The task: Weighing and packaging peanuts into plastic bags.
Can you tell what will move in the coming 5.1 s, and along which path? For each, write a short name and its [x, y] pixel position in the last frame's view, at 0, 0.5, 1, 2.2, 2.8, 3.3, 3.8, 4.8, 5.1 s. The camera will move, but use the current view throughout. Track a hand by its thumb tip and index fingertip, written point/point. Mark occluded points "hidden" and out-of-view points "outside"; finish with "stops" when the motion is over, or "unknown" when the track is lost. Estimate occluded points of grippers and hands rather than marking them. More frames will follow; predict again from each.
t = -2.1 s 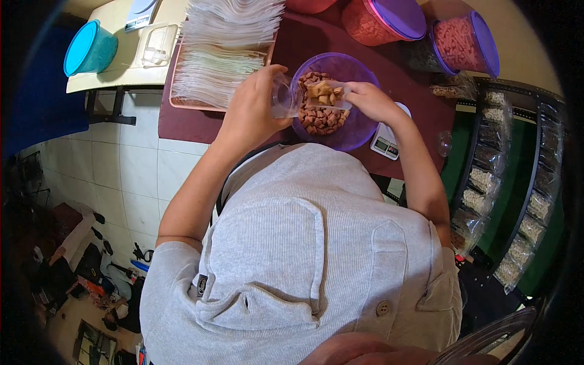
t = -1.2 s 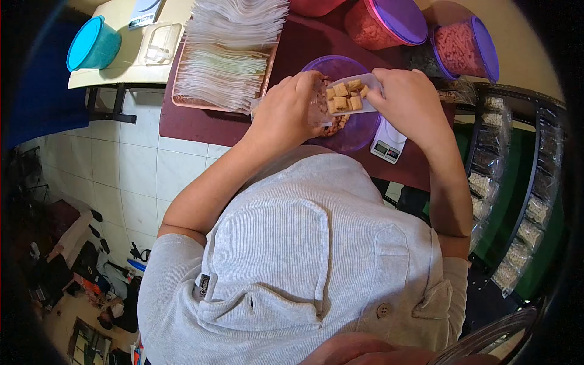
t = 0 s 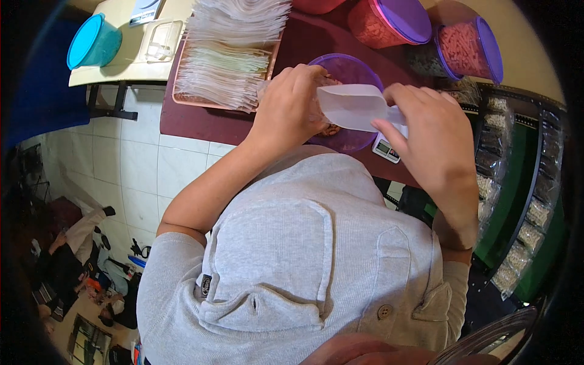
translucent plastic scoop: [360, 108] [345, 118] [350, 115] [336, 111] [353, 102] [356, 104] [352, 95] [327, 102] [319, 109]
clear plastic zip bag: [306, 102] [277, 107] [279, 108] [285, 95] [308, 100] [306, 99] [308, 101] [277, 88] [277, 89]
left hand: [322, 115]/[325, 71] [335, 123]/[342, 87] [338, 129]/[346, 92] [288, 109]/[284, 71] [307, 121]/[305, 70] [306, 119]/[306, 68] [309, 119]/[309, 67] [297, 99]/[277, 53] [294, 101]/[275, 55]
right hand: [382, 119]/[395, 102] [368, 124]/[374, 110] [367, 127]/[371, 118] [354, 115]/[355, 113] [379, 108]/[378, 105] [382, 110]/[383, 104] [378, 107]/[382, 97] [335, 103]/[336, 98] [330, 112]/[329, 111]

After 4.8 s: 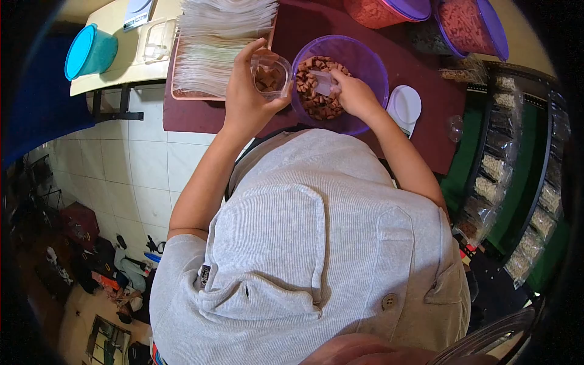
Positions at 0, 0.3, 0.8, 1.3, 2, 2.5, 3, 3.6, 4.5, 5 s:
translucent plastic scoop: [325, 84] [317, 93] [335, 83] [337, 82] [347, 93] [331, 110] stops
clear plastic zip bag: [269, 75] [270, 76] [272, 85] [288, 84] [289, 105] [269, 95] [353, 129] [418, 148] [436, 174] [422, 124]
left hand: [291, 84]/[264, 40] [289, 86]/[263, 42] [291, 93]/[262, 43] [296, 98]/[284, 42] [297, 90]/[253, 49] [299, 101]/[233, 54] [385, 158]/[376, 49] [434, 172]/[477, 135] [455, 184]/[484, 160] [437, 139]/[449, 111]
right hand: [336, 85]/[336, 80] [332, 95]/[330, 93] [354, 88]/[354, 87] [362, 89]/[368, 77] [365, 91]/[360, 85] [338, 112]/[348, 107] [334, 158]/[352, 99] [416, 121]/[400, 119] [419, 130]/[413, 133] [422, 110]/[417, 105]

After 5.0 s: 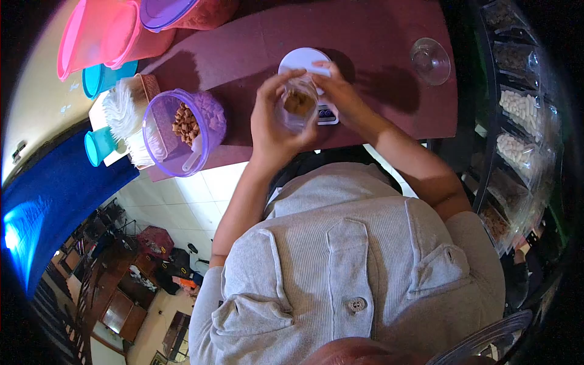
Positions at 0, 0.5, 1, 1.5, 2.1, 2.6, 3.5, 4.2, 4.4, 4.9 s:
clear plastic zip bag: [298, 102] [300, 80] [298, 78] [312, 75] [301, 129] [312, 166] [325, 171] [291, 132] [288, 141] [293, 168]
left hand: [318, 116]/[288, 70] [323, 108]/[285, 49] [246, 100]/[223, 70] [298, 101]/[292, 76] [273, 114]/[272, 102] [303, 144]/[292, 128] [293, 147]/[282, 137] [293, 160]/[289, 133] [285, 161]/[283, 140] [264, 143]/[282, 145]
right hand: [315, 74]/[315, 68] [359, 73]/[361, 64] [369, 68]/[364, 69] [304, 95]/[317, 51] [327, 105]/[328, 86] [322, 136]/[324, 122] [345, 147]/[349, 141] [335, 95]/[324, 95] [295, 131]/[287, 120] [282, 170]/[294, 149]

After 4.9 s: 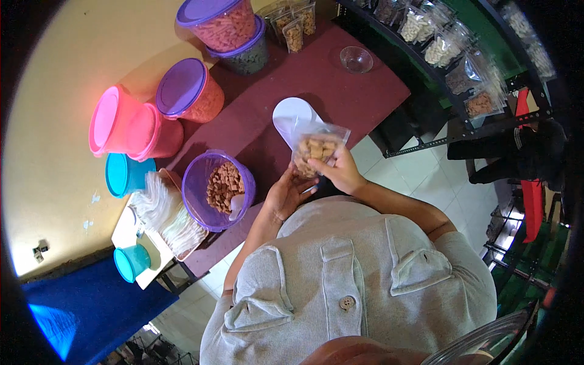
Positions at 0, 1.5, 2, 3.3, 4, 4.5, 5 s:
clear plastic zip bag: [318, 149] [313, 32] [314, 25] stops
clear plastic zip bag: hidden hidden hidden hidden [169, 210] [159, 207] [189, 192]
left hand: [290, 165]/[303, 167] [273, 166]/[271, 166] [278, 166]/[275, 165] [177, 248]/[177, 240] [179, 209]/[176, 209] [148, 217]/[150, 218] [179, 205]/[179, 206]
right hand: [312, 158]/[311, 140] [318, 20]/[315, 20] [322, 19]/[324, 10] [333, 69]/[324, 75] [284, 128]/[281, 129] [214, 172]/[205, 164] [189, 161]/[190, 157]

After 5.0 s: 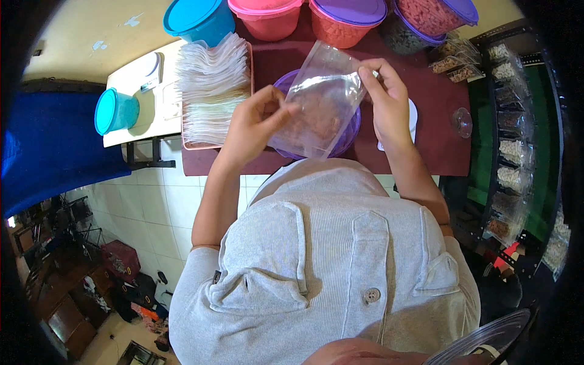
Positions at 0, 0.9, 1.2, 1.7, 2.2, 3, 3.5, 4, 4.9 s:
clear plastic zip bag: [317, 100] [317, 124] [319, 127] [319, 128] [319, 129] [320, 122] [312, 134] [323, 135] [249, 137]
left hand: [291, 103]/[284, 103] [330, 165]/[330, 89] [336, 162]/[329, 83] [336, 160]/[327, 82] [332, 145]/[328, 82] [325, 137]/[326, 88] [314, 140]/[327, 113] [320, 149]/[329, 106] [260, 143]/[245, 114]
right hand: [351, 77]/[350, 73] [321, 122]/[322, 129] [324, 124]/[320, 126] [325, 123]/[320, 125] [333, 113]/[321, 116] [324, 124]/[323, 114] [328, 129]/[328, 121] [328, 146]/[332, 130] [316, 143]/[316, 135]

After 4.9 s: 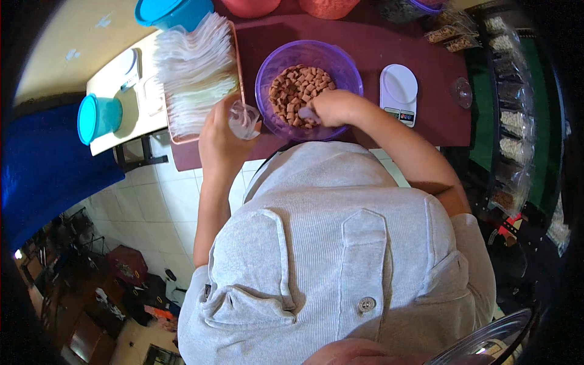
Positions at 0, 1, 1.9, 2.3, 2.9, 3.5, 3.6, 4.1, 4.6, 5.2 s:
translucent plastic scoop: [308, 114] [293, 94] [299, 80] [330, 86] [342, 94] [351, 107] [351, 112] [327, 78] [306, 84] [291, 94]
clear plastic zip bag: [244, 120] [253, 119] [240, 112] [258, 114] [271, 119] [279, 126] [276, 126] [237, 104] [252, 119] [248, 112]
left hand: [256, 126]/[236, 96] [267, 130]/[245, 96] [299, 92]/[283, 56] [322, 96]/[317, 70] [338, 105]/[329, 70] [345, 123]/[341, 85] [342, 123]/[339, 86] [255, 108]/[233, 84] [271, 126]/[244, 106] [276, 120]/[243, 101]
right hand: [315, 120]/[315, 111] [302, 95]/[308, 95] [322, 71]/[340, 62] [328, 76]/[339, 86] [348, 92]/[356, 86] [369, 106]/[378, 97] [351, 117]/[360, 107] [363, 71]/[367, 69] [323, 82]/[326, 79] [314, 91]/[310, 88]

